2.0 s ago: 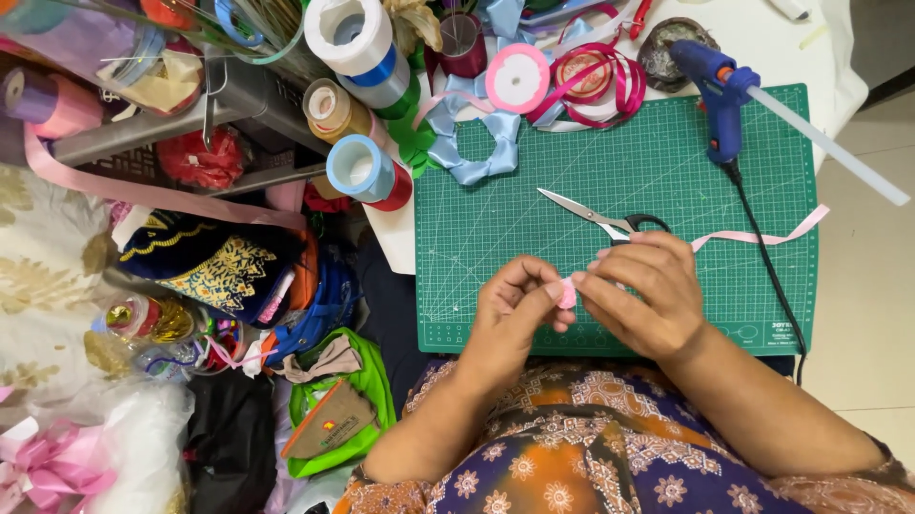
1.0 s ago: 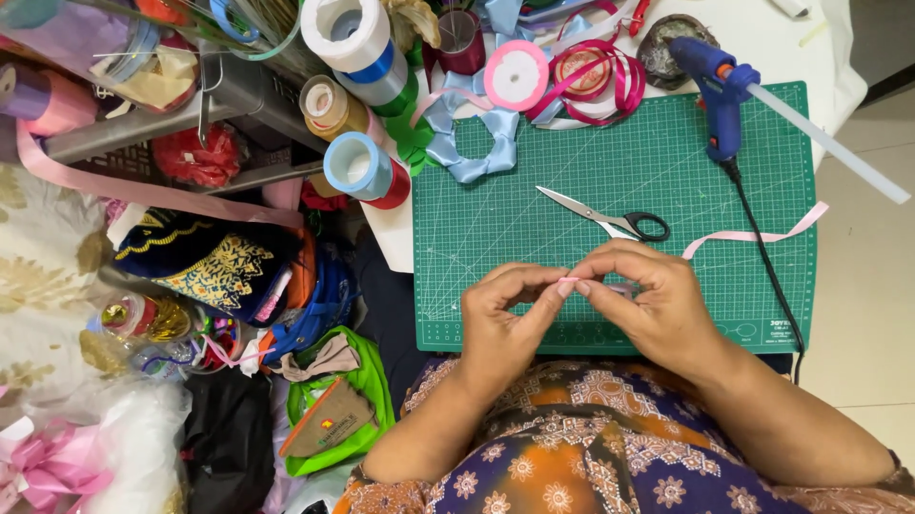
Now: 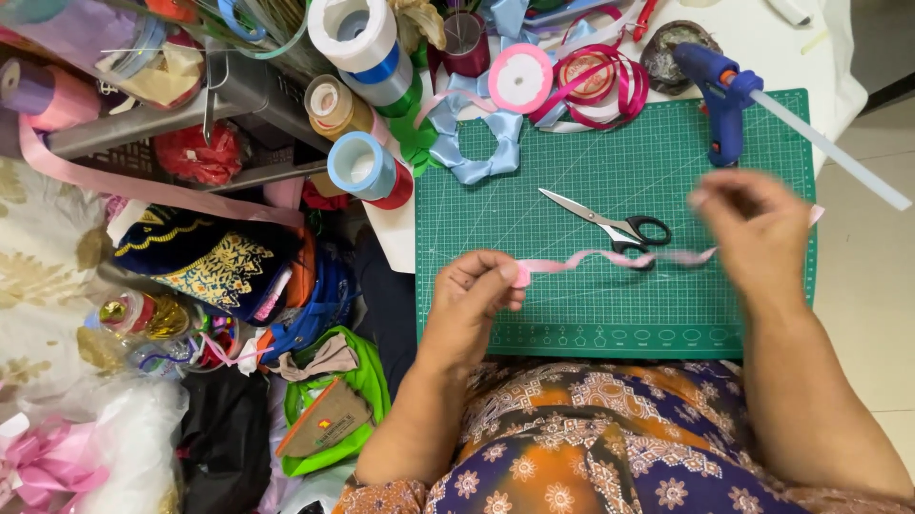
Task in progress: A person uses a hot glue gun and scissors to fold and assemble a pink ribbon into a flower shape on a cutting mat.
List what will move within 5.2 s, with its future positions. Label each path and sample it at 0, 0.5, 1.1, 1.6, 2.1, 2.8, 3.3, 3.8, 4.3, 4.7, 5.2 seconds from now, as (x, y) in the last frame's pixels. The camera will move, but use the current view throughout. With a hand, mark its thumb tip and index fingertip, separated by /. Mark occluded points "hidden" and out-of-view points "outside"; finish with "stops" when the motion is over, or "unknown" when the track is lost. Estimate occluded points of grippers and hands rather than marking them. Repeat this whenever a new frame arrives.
pink ribbon flower: (520, 274) (520, 278) (532, 287) (534, 287) (534, 287) (523, 280) (523, 272) (545, 280) (570, 297) (570, 291) (576, 284)
blue hot glue gun: (722, 93) (739, 86) (666, 318) (661, 312) (660, 310) (744, 215) (733, 82) (735, 91) stops
left hand: (515, 269)/(521, 272) (514, 270)/(517, 275) (523, 283)/(529, 286) (526, 282)/(532, 286) (526, 282)/(532, 286) (516, 277)/(521, 274) (517, 269)/(522, 268) (538, 279)/(542, 278) (572, 292)/(570, 287) (569, 284)/(567, 283) (545, 270)/(568, 268)
right hand: (694, 198)/(702, 181) (716, 107)/(734, 98) (653, 340)/(647, 313) (648, 339)/(645, 316) (645, 337)/(647, 318) (721, 234)/(716, 228) (712, 95)/(725, 97) (645, 263)/(632, 238) (582, 285)/(570, 283) (582, 290)/(571, 285) (591, 276)/(586, 280)

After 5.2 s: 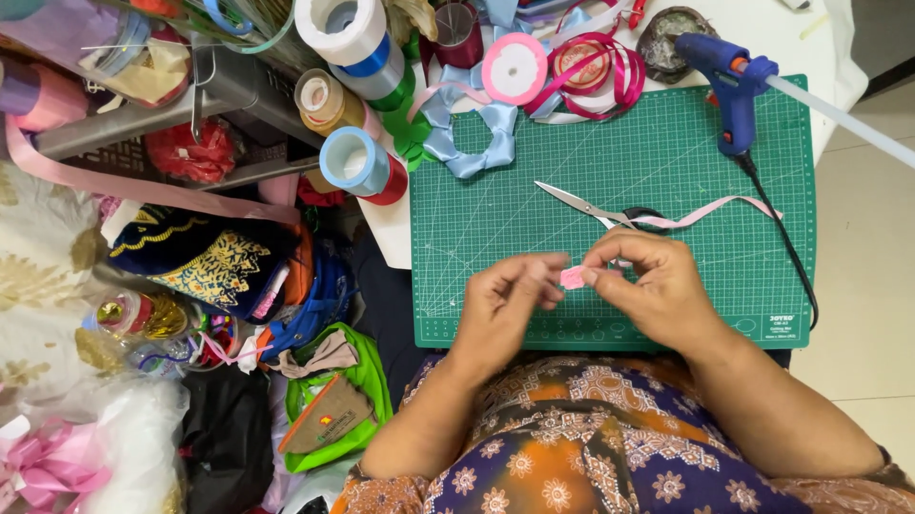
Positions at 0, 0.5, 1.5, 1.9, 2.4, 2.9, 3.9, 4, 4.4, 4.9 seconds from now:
pink ribbon flower: (573, 278) (564, 279) (571, 220) (573, 201) (580, 202) (582, 199) (483, 178) (490, 184) (504, 184) (513, 186)
blue hot glue gun: (731, 80) (731, 80) (731, 80) (731, 80) (731, 80) (731, 80) (731, 80) (735, 75) (787, 92) (667, 216)
left hand: (541, 265)/(565, 262) (566, 277)/(565, 271) (570, 219)/(570, 213) (570, 197)/(568, 193) (577, 202)/(568, 180) (587, 197)/(583, 186) (476, 169)/(478, 174) (484, 177)/(488, 182) (498, 176)/(501, 178) (504, 180)/(508, 179)
right hand: (588, 271)/(583, 274) (580, 272)/(570, 275) (586, 211)/(582, 207) (585, 203)/(578, 198) (592, 204)/(588, 199) (590, 205)/(584, 198) (751, 161)/(803, 117) (719, 135)/(748, 111) (735, 156)/(764, 108) (652, 265)/(654, 226)

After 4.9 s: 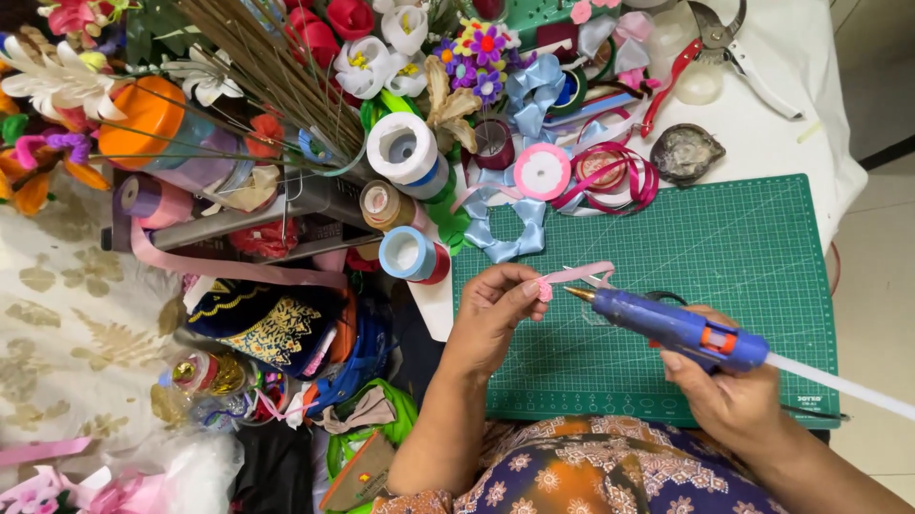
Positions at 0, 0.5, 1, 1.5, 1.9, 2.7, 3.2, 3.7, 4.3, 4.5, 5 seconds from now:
pink ribbon flower: (545, 290) (545, 294) (546, 297) (548, 298) (548, 297) (534, 291) (564, 298) (585, 313) (588, 305) stops
blue hot glue gun: (675, 327) (659, 323) (659, 326) (661, 324) (659, 323) (771, 186) (744, 188) stops
left hand: (537, 286)/(540, 283) (536, 292)/(539, 287) (538, 294)/(543, 291) (540, 294)/(544, 293) (539, 293)/(544, 292) (529, 285)/(534, 285) (559, 292)/(561, 292) (582, 308)/(580, 304) (586, 300)/(584, 297) (591, 301)/(592, 294) (597, 303)/(591, 293)
right hand: (669, 357)/(670, 321) (657, 352)/(660, 320) (656, 356)/(664, 324) (655, 355)/(661, 327) (654, 354)/(662, 330) (754, 205)/(766, 197) (726, 246)/(772, 237) (616, 301)/(590, 286) (599, 307)/(597, 308) stops

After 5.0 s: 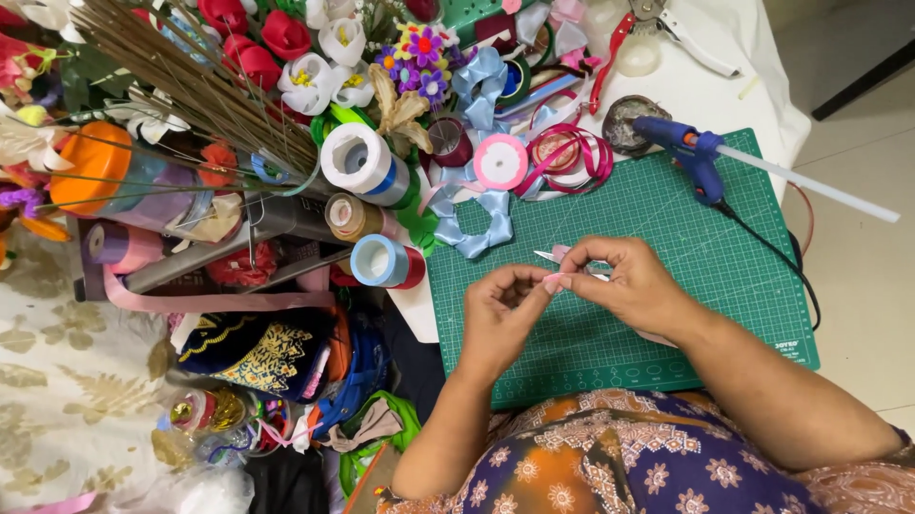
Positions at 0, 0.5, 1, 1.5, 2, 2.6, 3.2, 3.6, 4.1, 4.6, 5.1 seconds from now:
pink ribbon flower: (555, 283) (559, 278) (556, 293) (465, 241) (458, 238) (488, 242) (499, 249) (500, 250) (478, 243) (544, 267) (561, 275)
black-handled scissors: (595, 273) (595, 273) (595, 273) (595, 273) (603, 264) (583, 328) (528, 309) (533, 309) (605, 256) (551, 242) (551, 242)
left hand: (560, 281)/(555, 272) (506, 262)/(542, 269) (561, 300)/(567, 284) (474, 251)/(467, 228) (466, 246)/(459, 220) (497, 245)/(494, 225) (506, 255)/(503, 233) (506, 255)/(504, 232) (482, 248)/(474, 224) (543, 275)/(547, 253) (565, 285)/(567, 257)
right hand: (559, 280)/(557, 280) (567, 274)/(561, 272) (568, 297)/(570, 302) (652, 289)/(646, 275) (662, 288)/(672, 287) (636, 372)/(633, 371) (584, 355)/(583, 342) (580, 351)/(585, 341) (657, 293)/(657, 273) (614, 299)/(614, 288) (575, 287)/(573, 289)

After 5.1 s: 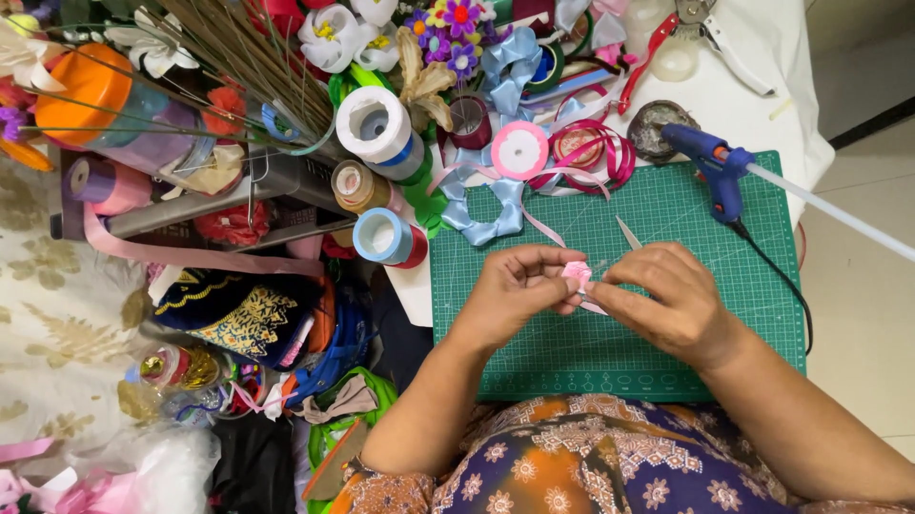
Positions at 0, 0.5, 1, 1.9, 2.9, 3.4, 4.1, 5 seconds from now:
pink ribbon flower: (576, 274) (577, 277) (579, 279) (561, 262) (540, 243) (540, 243) (539, 242) (545, 249)
blue hot glue gun: (716, 163) (716, 163) (716, 163) (710, 157) (651, 294) (653, 294) (654, 294) (703, 144)
left hand: (578, 286)/(582, 257) (580, 291)/(582, 260) (583, 295)/(587, 266) (560, 273)/(564, 243) (543, 252)/(538, 224) (545, 252)/(540, 225) (546, 253)/(539, 226) (542, 260)/(544, 233)
right hand: (592, 289)/(590, 291) (588, 286)/(592, 282) (588, 284)/(600, 279) (693, 179)/(710, 169) (646, 319)/(657, 293) (647, 315)/(659, 293) (648, 317)/(659, 293) (694, 160)/(707, 151)

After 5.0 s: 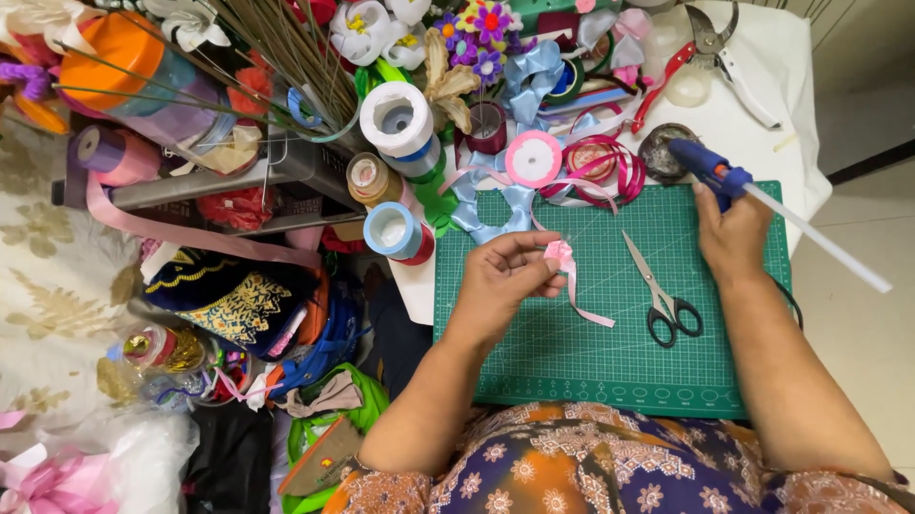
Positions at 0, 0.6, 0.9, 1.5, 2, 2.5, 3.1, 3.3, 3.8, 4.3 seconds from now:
pink ribbon flower: (559, 254) (580, 270) (592, 293) (604, 312) (602, 301) (598, 290) (597, 296) (594, 297) (588, 294) (582, 293)
left hand: (556, 265)/(558, 239) (575, 280)/(584, 253) (586, 306)/(597, 279) (595, 323)/(607, 296) (598, 314)/(602, 283) (597, 302)/(598, 270) (599, 308)/(602, 277) (602, 310)/(602, 279) (593, 308)/(591, 278) (579, 304)/(582, 268)
right hand: (701, 183)/(713, 176) (657, 310)/(659, 303) (613, 308)/(615, 306) (614, 320)/(616, 325) (615, 310)/(613, 309) (608, 295)/(612, 296) (604, 300)/(607, 289) (601, 304)/(603, 300) (598, 302)/(598, 302) (613, 293)/(613, 280)

